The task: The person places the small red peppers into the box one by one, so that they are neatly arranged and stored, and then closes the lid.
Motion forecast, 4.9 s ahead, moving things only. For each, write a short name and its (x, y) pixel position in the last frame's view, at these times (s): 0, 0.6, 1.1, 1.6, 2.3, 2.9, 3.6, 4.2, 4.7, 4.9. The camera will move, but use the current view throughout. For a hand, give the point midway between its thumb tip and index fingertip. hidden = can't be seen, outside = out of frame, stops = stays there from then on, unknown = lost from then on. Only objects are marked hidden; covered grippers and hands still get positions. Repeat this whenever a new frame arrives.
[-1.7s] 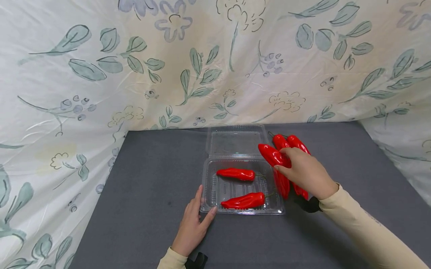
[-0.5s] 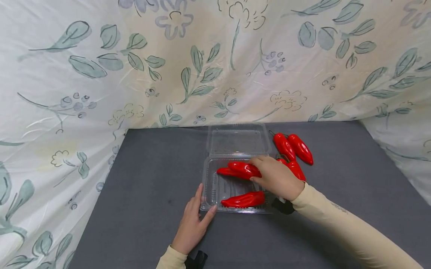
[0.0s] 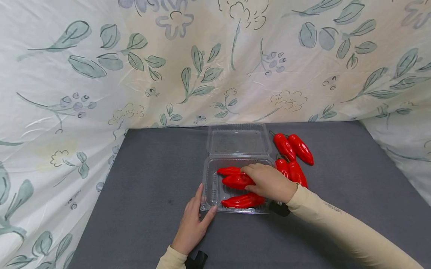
red pepper: (240, 182) (236, 186) (236, 190) (235, 189) (234, 191) (236, 189) stops
right hand: (245, 184) (240, 187) (242, 191) (241, 193) (240, 196) (244, 193) (272, 161) (295, 145) (302, 143) (303, 144)

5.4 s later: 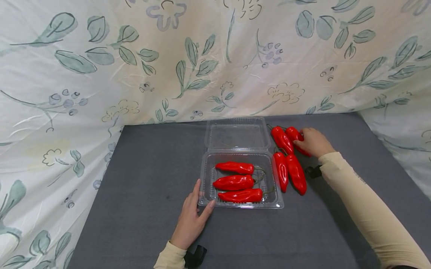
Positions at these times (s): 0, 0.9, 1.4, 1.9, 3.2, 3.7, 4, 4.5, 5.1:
red pepper: (298, 140) (300, 138) (299, 135) (288, 129) (270, 131) (257, 141) (250, 146) (239, 160) (235, 166)
right hand: (300, 140) (302, 137) (302, 135) (293, 130) (274, 132) (261, 142) (254, 149) (240, 163) (237, 169)

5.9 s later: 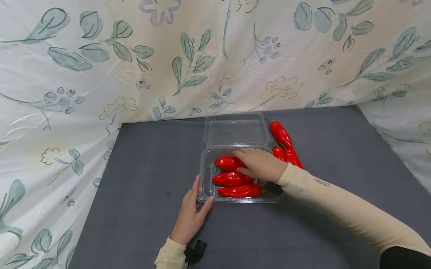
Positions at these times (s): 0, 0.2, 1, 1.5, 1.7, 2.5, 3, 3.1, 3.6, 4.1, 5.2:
red pepper: (281, 134) (281, 134) (281, 134) (282, 133) (282, 133) (282, 132) (286, 129) (287, 127) (288, 123) (284, 122) (258, 139)
right hand: (237, 165) (243, 158) (290, 130) (285, 135) (286, 135) (286, 135) (290, 132) (290, 131) (291, 125) (289, 126) (264, 145)

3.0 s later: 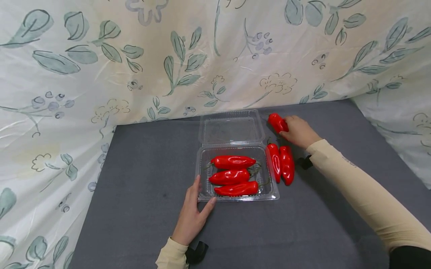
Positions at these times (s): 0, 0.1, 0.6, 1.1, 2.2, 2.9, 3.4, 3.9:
red pepper: (280, 126) (281, 124) (282, 119) (277, 119) (252, 138) (239, 172) (237, 181) (236, 184)
right hand: (285, 129) (285, 128) (286, 122) (283, 123) (258, 143) (245, 176) (242, 186) (241, 188)

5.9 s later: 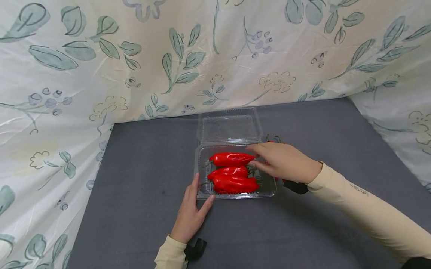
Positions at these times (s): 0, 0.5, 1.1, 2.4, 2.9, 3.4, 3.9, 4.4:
red pepper: (284, 160) (284, 160) (283, 163) (286, 146) (287, 139) (280, 134) (250, 146) (234, 160)
right hand: (252, 160) (287, 158) (286, 165) (291, 150) (292, 142) (286, 137) (256, 149) (240, 164)

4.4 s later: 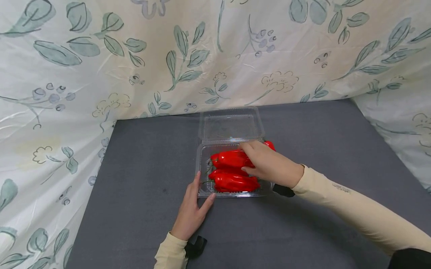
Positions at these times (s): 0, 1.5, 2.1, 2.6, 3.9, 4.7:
red pepper: (237, 159) (235, 168) stops
right hand: (243, 163) (240, 175) (267, 146) (280, 145) (272, 151) (273, 151)

